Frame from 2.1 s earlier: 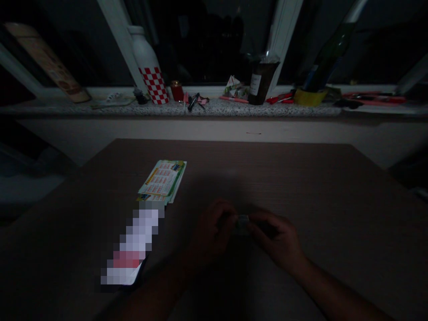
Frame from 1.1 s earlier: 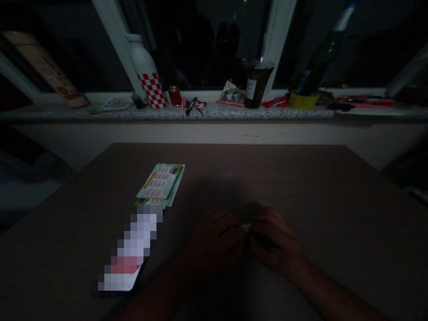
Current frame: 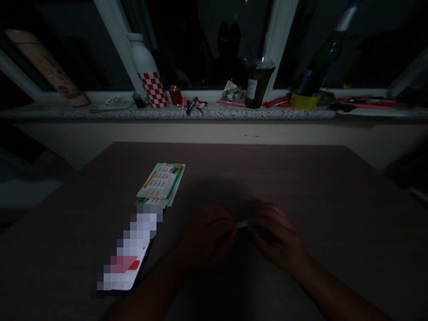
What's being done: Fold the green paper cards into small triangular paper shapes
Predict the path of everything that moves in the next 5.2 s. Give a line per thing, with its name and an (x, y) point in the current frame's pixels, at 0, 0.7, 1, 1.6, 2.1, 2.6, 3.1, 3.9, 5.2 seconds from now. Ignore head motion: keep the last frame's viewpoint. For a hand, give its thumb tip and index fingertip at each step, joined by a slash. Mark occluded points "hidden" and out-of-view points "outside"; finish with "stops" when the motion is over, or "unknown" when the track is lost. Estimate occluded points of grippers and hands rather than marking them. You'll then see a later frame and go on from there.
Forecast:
folded green and white paper card: (242, 225) (242, 229) (239, 225) (243, 223) (244, 219) (239, 205) (237, 212) (243, 211) (241, 223)
left hand: (233, 230)/(236, 232) (233, 232)/(234, 235) (220, 223)/(222, 225) (235, 221)/(235, 225) (230, 224)/(231, 200) (234, 214)/(235, 222) (242, 226)/(239, 213) (223, 222)/(229, 200) (233, 227)/(234, 210)
right hand: (252, 229)/(249, 224) (249, 240)/(244, 240) (252, 235)/(249, 235) (249, 227)/(248, 227) (255, 219)/(252, 210) (249, 223)/(248, 214) (245, 224)/(244, 230) (249, 224)/(254, 231) (254, 221)/(254, 208)

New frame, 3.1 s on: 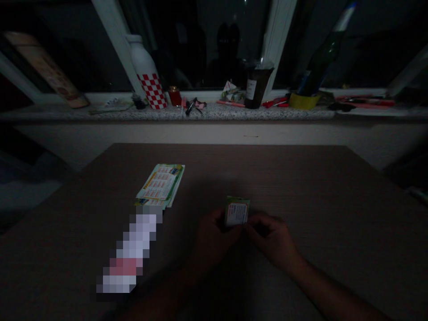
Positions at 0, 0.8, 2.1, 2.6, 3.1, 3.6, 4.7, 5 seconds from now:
folded green and white paper card: (237, 212) (243, 211) (241, 223) (240, 225) (236, 222) (238, 223) (241, 221) (241, 221)
left hand: (242, 227)/(239, 213) (223, 222)/(229, 201) (234, 227)/(234, 211) (233, 228)/(229, 233) (220, 233)/(240, 227) (231, 233)/(236, 228) (234, 221)/(232, 219) (234, 221)/(232, 220)
right hand: (245, 225)/(244, 230) (249, 224)/(255, 232) (254, 221)/(254, 209) (243, 232)/(237, 223) (252, 233)/(237, 230) (246, 235)/(233, 226) (242, 229)/(238, 220) (242, 229)/(238, 217)

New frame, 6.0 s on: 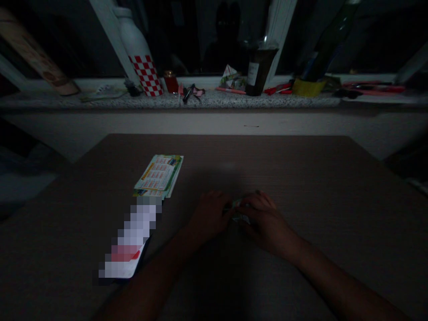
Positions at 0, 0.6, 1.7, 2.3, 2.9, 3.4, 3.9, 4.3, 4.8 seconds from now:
left hand: (235, 210)/(231, 208) (229, 214)/(228, 213) (227, 216)/(223, 213) (222, 211)/(222, 211) (234, 222)/(238, 216) (240, 219)/(238, 219) (218, 204)/(218, 208) (234, 211)/(235, 209) (236, 215)/(236, 219)
right hand: (244, 222)/(232, 211) (240, 215)/(234, 212) (241, 218)/(233, 212) (240, 219)/(232, 211) (243, 225)/(236, 218) (249, 221)/(241, 220) (256, 219)/(251, 219) (253, 216)/(247, 213) (258, 206)/(257, 208)

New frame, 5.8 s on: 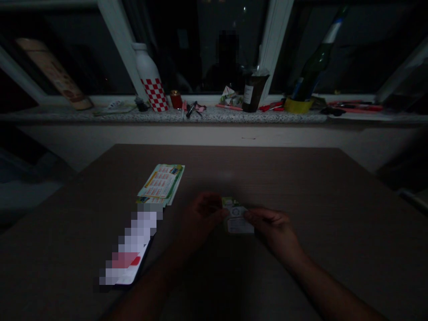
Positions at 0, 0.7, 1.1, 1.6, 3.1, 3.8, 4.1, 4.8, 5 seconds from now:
folded green and white paper card: (237, 217) (236, 224) (239, 218) (242, 218) (245, 221) stops
left hand: (228, 211)/(222, 201) (234, 217)/(234, 211) (239, 222)/(238, 216) (236, 221)/(238, 214) (236, 219)/(240, 219) (235, 218)/(240, 220) (234, 220)/(240, 221) (238, 223)/(240, 223) (238, 223)/(241, 223)
right hand: (244, 214)/(239, 215) (252, 228)/(243, 224) (250, 221)/(249, 227) (250, 218)/(254, 228) (249, 219)/(253, 230) (249, 219)/(253, 228) (249, 220)/(253, 231) stops

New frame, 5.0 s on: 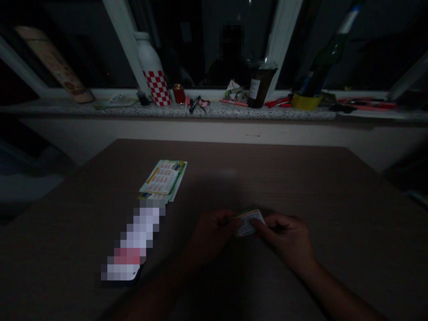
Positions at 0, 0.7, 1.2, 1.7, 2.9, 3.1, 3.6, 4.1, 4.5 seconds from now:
folded green and white paper card: (248, 222) (249, 221) (250, 218) (247, 223) (245, 216) (244, 215) (244, 213) (245, 222) (243, 229)
left hand: (242, 222)/(244, 222) (241, 220)/(244, 222) (240, 217)/(243, 221) (239, 222)/(238, 226) (235, 215)/(234, 220) (235, 215)/(235, 220) (236, 213)/(235, 218) (235, 222)/(241, 219) (235, 227)/(245, 213)
right hand: (253, 221)/(258, 232) (254, 221)/(255, 219) (248, 222)/(248, 225) (254, 218)/(246, 228) (246, 226)/(248, 237) (243, 227)/(247, 238) (240, 231)/(246, 238) (253, 223)/(254, 228) (251, 230)/(251, 229)

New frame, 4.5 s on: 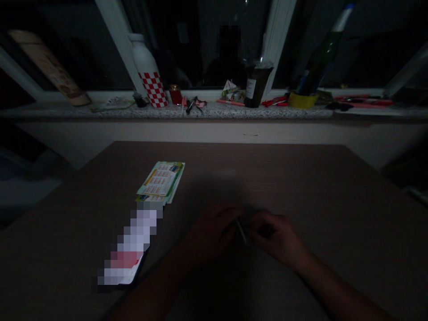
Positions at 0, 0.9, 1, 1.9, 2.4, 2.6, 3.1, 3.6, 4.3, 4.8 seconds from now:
left hand: (234, 228)/(244, 213) (229, 241)/(240, 240) (229, 242)/(238, 240) (236, 225)/(234, 224) (235, 224)/(231, 223) (235, 224)/(231, 223) (236, 224)/(231, 222) (236, 224)/(231, 223) (240, 232)/(230, 224) (228, 227)/(228, 227)
right hand: (249, 230)/(250, 230) (249, 229)/(244, 227) (248, 231)/(244, 231) (244, 233)/(243, 230) (247, 235)/(243, 229) (249, 237)/(243, 228) (251, 237)/(240, 224) (250, 238)/(235, 224) stops

